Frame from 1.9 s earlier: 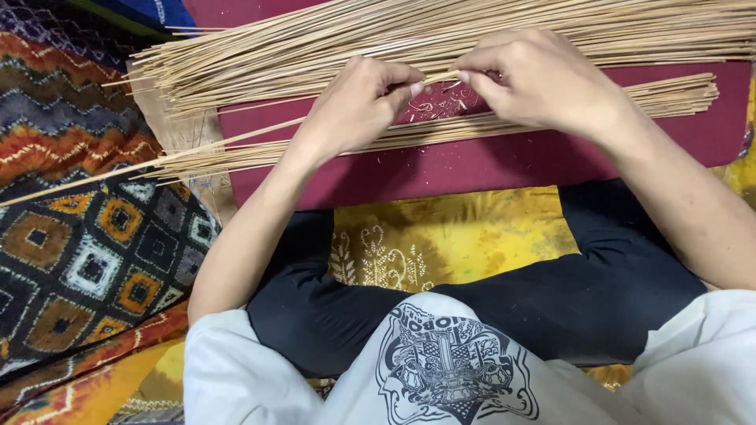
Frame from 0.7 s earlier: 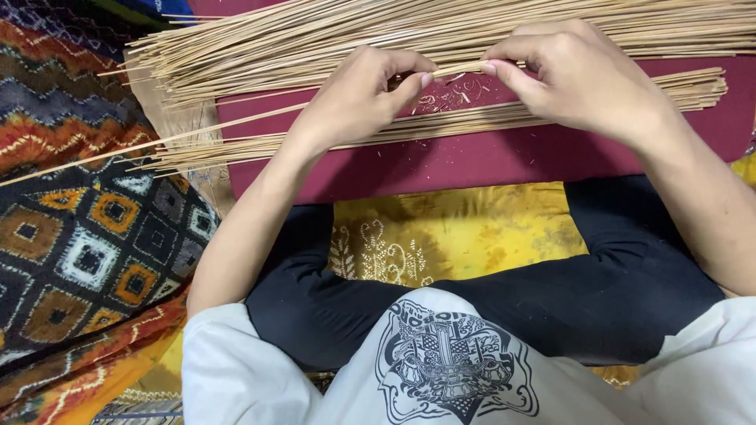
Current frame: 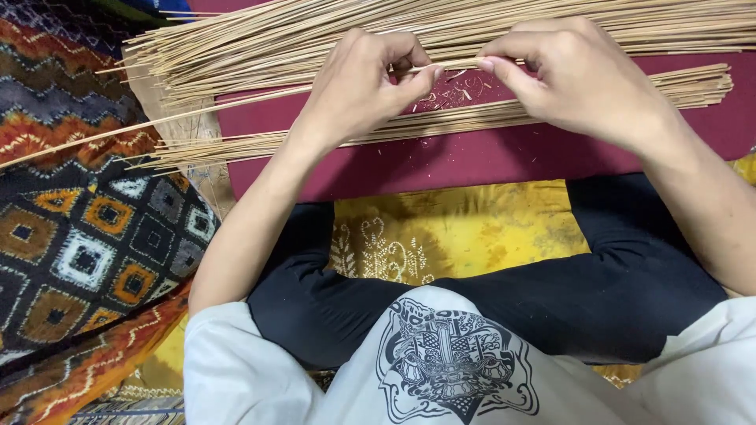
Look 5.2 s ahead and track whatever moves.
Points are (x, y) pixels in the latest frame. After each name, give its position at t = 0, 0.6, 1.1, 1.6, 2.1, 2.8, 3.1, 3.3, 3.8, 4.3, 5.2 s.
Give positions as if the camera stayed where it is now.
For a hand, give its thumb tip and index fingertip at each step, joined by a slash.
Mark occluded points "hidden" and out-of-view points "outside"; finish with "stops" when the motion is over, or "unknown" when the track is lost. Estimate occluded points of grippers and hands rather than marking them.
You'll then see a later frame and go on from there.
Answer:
long tan bamboo stick: (219, 107) (213, 97) (212, 93) (217, 104) (227, 102) (233, 100) (231, 103) (232, 110) (233, 116) (233, 121) (237, 123)
left hand: (433, 75)/(424, 79) (434, 67)/(421, 73) (439, 62)/(406, 65) (441, 54)/(436, 64) (438, 65)/(432, 67) (431, 66)/(420, 80) (427, 66)/(416, 77) (422, 74)/(412, 85) (417, 86)/(415, 95) (421, 81)/(415, 99) (440, 77)/(419, 82)
right hand: (494, 64)/(488, 57) (492, 61)/(485, 57) (490, 60)/(477, 54) (505, 41)/(498, 42) (504, 64)/(497, 32) (519, 56)/(501, 52) (511, 58)/(495, 48) (509, 64)/(498, 57) (503, 73)/(492, 71) (506, 63)/(494, 61) outside/(571, 22)

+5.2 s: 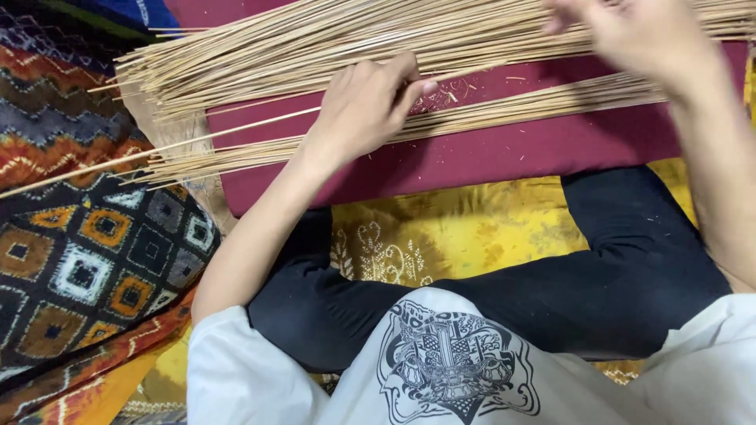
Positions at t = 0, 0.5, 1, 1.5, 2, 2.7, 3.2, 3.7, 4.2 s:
long tan bamboo stick: (227, 131) (218, 129) (216, 105) (225, 116) (234, 116) (262, 101) (299, 95) (328, 92) (364, 82)
left hand: (427, 78)/(406, 84) (417, 70)/(408, 75) (406, 62)/(400, 66) (397, 61)/(388, 72) (426, 68)/(404, 75) (433, 67)/(414, 69) (422, 68)/(389, 83) (425, 75)/(392, 90) (415, 68)/(394, 80)
right hand: outside/(553, 19) (517, 53)/(513, 50) (487, 55)/(482, 48) (574, 10)/outside (483, 61)/(493, 53) (476, 70)/(477, 62) (490, 51)/(483, 50) (471, 67)/(467, 71) (469, 58)/(467, 57)

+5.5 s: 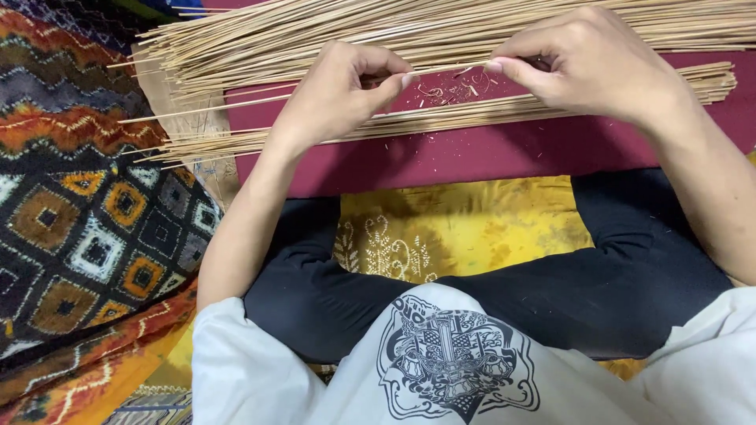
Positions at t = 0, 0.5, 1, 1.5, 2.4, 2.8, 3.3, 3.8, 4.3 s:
long tan bamboo stick: (413, 73) (394, 77) (423, 69) (454, 74) (495, 75) (511, 78) (540, 62) (569, 65) (584, 64)
left hand: (403, 81)/(409, 81) (400, 82)/(399, 85) (399, 77)/(410, 76) (425, 78)/(428, 76) (411, 85)/(395, 97) (421, 84)/(404, 88) (404, 76)/(392, 84) (421, 79)/(413, 74) (417, 77)/(402, 77)
right hand: (500, 63)/(505, 62) (496, 71)/(493, 68) (499, 56)/(504, 58) (468, 84)/(458, 69) (490, 80)/(478, 76) (465, 87)/(473, 86) (508, 68)/(479, 59) (474, 68)/(473, 76) (459, 71)/(461, 69)

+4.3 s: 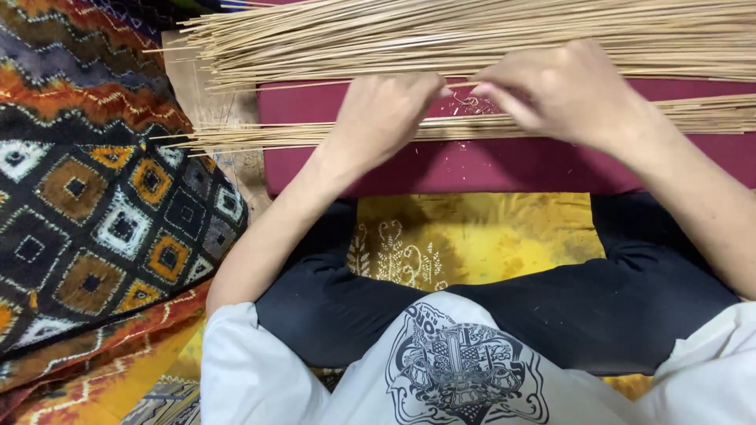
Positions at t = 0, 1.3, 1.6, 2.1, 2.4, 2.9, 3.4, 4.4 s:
long tan bamboo stick: (614, 83) (600, 54) (528, 70) (434, 45) (427, 56) (337, 64) (344, 73) (254, 92)
left hand: (444, 86)/(428, 85) (370, 31)/(391, 23) (409, 64)/(418, 50) (409, 52)/(411, 36) (430, 69)/(437, 55) (430, 65)/(438, 46) (438, 68)/(451, 54) (464, 72)/(483, 65)
right hand: (486, 83)/(487, 81) (503, 38)/(499, 43) (475, 67)/(483, 75) (507, 50)/(515, 51) (502, 61)/(511, 62) (504, 61)/(508, 64) (506, 64)/(509, 55) (498, 77)/(495, 80)

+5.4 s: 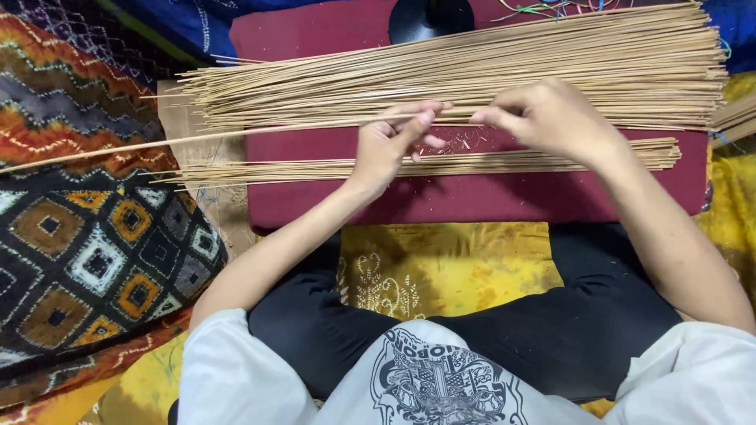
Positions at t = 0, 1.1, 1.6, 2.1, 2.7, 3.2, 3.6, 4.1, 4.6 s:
long tan bamboo stick: (236, 133) (244, 162) (267, 173) (388, 171) hidden hidden hidden hidden hidden
left hand: (428, 118)/(438, 107) (450, 146)/(453, 117) (427, 139)/(440, 130) (423, 172)/(436, 169) (411, 161)/(403, 161) (412, 161)/(402, 151) (385, 112)/(395, 104) (382, 100)/(398, 92) (390, 90)/(383, 99)
right hand: (479, 116)/(495, 125) (505, 136)/(478, 121) (486, 135)/(479, 119) (504, 168)/(484, 160) (508, 152)/(504, 151) (509, 133)/(503, 124) (483, 97)/(484, 92) (486, 88)/(486, 85) (511, 87)/(489, 82)

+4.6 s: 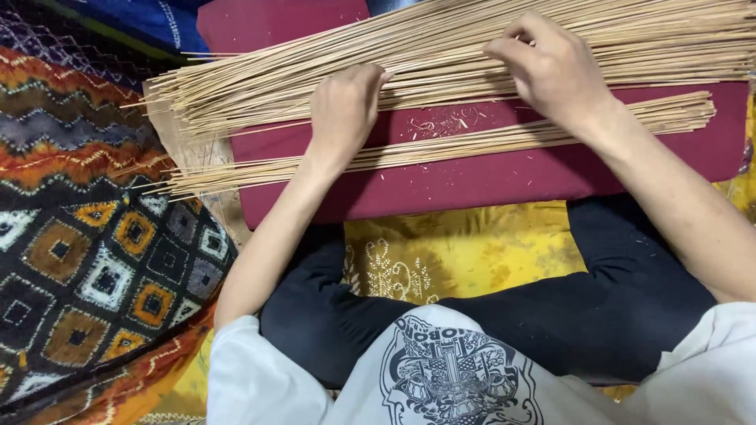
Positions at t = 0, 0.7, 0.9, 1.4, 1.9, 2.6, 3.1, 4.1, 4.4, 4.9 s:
thin tan bamboo stick: (419, 64) (366, 111) (326, 128) (300, 129) (296, 135) (299, 132) (298, 136) (294, 140) (293, 139) (305, 147)
left hand: (382, 68)/(376, 79) (405, 100)/(428, 83) (404, 98)/(424, 76) (393, 96)/(415, 76) (414, 95)/(419, 89) (425, 102)/(425, 103) (418, 106)/(419, 113) (419, 112)/(420, 116) (422, 110)/(427, 112) (425, 106)/(428, 102)
right hand: (518, 50)/(492, 46) (502, 60)/(493, 59) (512, 54)/(504, 58) (535, 36)/(524, 27) (525, 67)/(511, 59) (503, 91)/(483, 85) (524, 90)/(500, 81) (497, 101)/(496, 101) (497, 97)/(495, 92) (528, 64)/(541, 70)

